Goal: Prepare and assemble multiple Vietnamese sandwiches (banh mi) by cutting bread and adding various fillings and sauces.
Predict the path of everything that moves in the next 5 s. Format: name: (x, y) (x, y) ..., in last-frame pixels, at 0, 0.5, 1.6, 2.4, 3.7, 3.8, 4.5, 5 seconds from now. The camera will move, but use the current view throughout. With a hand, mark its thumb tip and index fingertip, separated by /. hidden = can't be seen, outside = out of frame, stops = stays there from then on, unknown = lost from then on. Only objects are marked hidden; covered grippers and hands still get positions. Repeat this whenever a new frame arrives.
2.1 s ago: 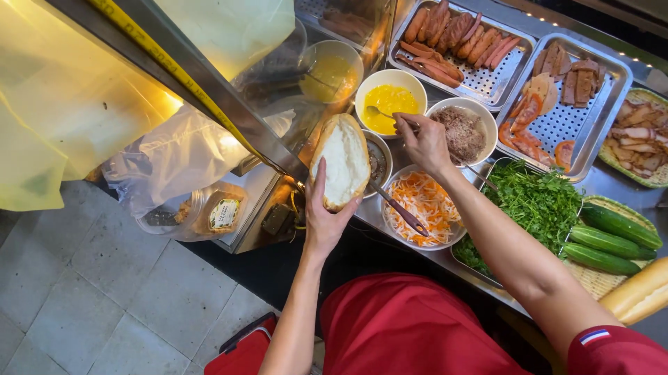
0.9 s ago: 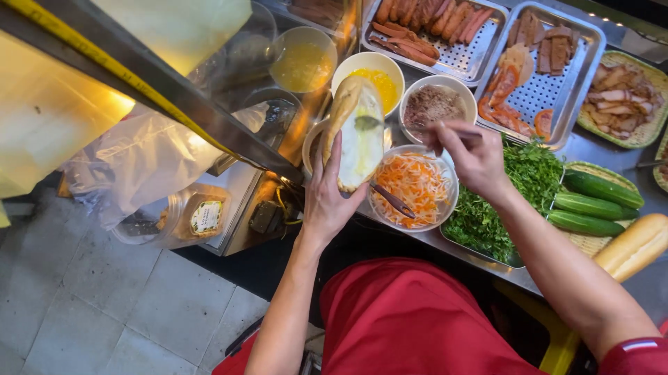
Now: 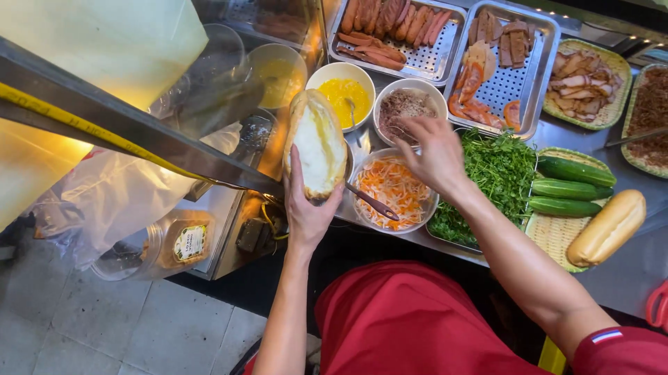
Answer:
split baguette roll: (316, 144) (338, 143) (372, 130) (366, 134) (432, 164) (458, 175) outside outside
long metal pâté fork: (424, 146) (415, 147) (414, 132) (440, 94) hidden hidden hidden hidden
left hand: (342, 187)/(292, 144) (362, 187)/(316, 139) (384, 173)/(348, 116) (373, 191)/(348, 130) (424, 219)/(413, 152) (449, 227)/(449, 158) (654, 325)/outside outside
right hand: (393, 144)/(397, 117) (411, 144)/(409, 134) (433, 147)/(427, 134) (466, 95)/(452, 94) (529, 183)/(540, 165) (625, 217)/(636, 198) outside outside

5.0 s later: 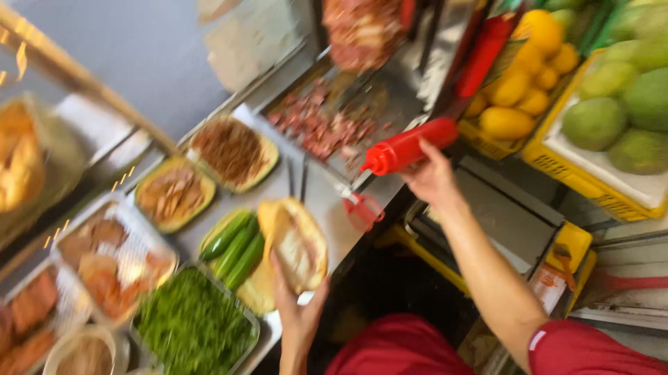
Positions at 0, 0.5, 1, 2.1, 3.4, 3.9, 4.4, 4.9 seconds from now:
split baguette roll: (293, 245) (266, 262) (248, 291) (81, 133) (87, 143) (87, 143) hidden hidden
split baguette roll: (277, 238) (277, 238) (277, 238) (277, 238) (314, 205) (299, 245) (228, 308) outside
red squeeze bottle: (409, 147) (345, 240) (354, 223) (401, 165) (426, 135) (426, 135) (426, 135) hidden
left hand: (326, 278)/(272, 250) (301, 301)/(240, 280) (284, 323)/(218, 306) (129, 131)/(5, 106) (316, 234)/(294, 216) (300, 268)/(282, 245) (208, 373)/(177, 352) outside
right hand: (425, 141)/(411, 137) (302, 291)/(305, 256) (274, 298)/(278, 273) (420, 161)/(393, 162) (311, 216)/(318, 191) (306, 244)/(293, 227) (220, 344)/(191, 296) outside

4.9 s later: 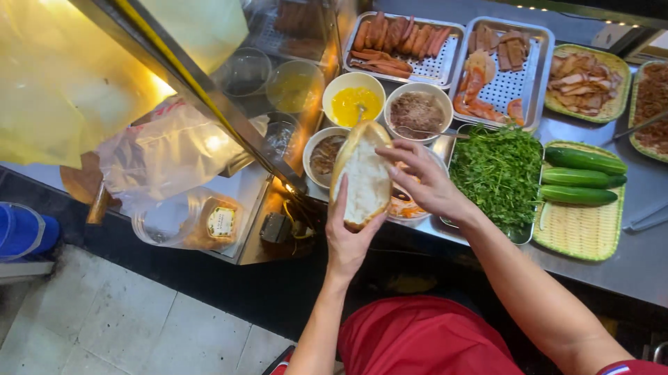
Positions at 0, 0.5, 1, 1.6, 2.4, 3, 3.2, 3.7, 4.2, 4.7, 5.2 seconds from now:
split baguette roll: (362, 175) (317, 176) (315, 161) (327, 140) (317, 135) (346, 132) (350, 130) (348, 132) (346, 137) (350, 142) (364, 132)
metal butter spoon: (360, 114) (368, 100) (363, 112) (370, 134) (373, 184) hidden hidden hidden hidden hidden hidden
long metal pâté fork: (433, 132) (433, 132) (433, 132) (433, 132) (433, 132) (433, 132) (433, 132) (443, 111) (432, 113) (421, 124) (436, 102)
left hand: (383, 215)/(345, 174) (339, 202)/(295, 172) (343, 181)/(294, 154) (353, 161)/(300, 126) (347, 166)/(290, 127) (367, 165)/(314, 122) (366, 162)/(317, 124) (368, 161)/(320, 123) (371, 161)/(330, 123) (376, 165)/(336, 127) (388, 156)/(350, 112)
right hand: (391, 173)/(382, 147) (364, 104)/(364, 100) (375, 100)/(369, 105) (382, 132)/(372, 125) (412, 182)/(395, 177) (413, 113)/(415, 93) (455, 126)/(459, 105) (441, 113)/(446, 111) (436, 122)/(435, 118) (432, 131)/(428, 127) (461, 109)/(447, 109)

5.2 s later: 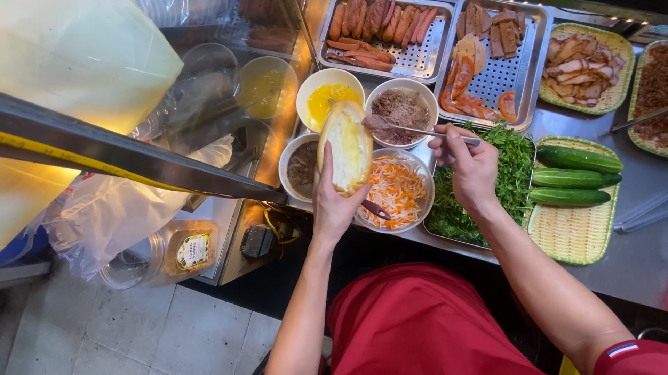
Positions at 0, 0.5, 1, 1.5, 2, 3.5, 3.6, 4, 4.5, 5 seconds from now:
split baguette roll: (345, 148) (339, 131) (340, 157) (384, 169) (576, 233) (635, 253) (638, 252) outside outside outside
long metal pâté fork: (420, 131) (381, 176) (408, 114) (441, 160) (532, 166) (532, 166) (532, 166) hidden hidden hidden
left hand: (370, 187)/(324, 141) (367, 183)/(312, 130) (361, 206)/(320, 155) (399, 228)/(356, 167) (559, 289)/(548, 212) (631, 303)/(615, 239) (634, 305)/(618, 238) outside/(662, 256) outside outside
right hand: (449, 133)/(435, 130) (435, 184)/(423, 178) (443, 103)/(430, 103) (448, 158)/(458, 143) outside outside outside outside outside outside

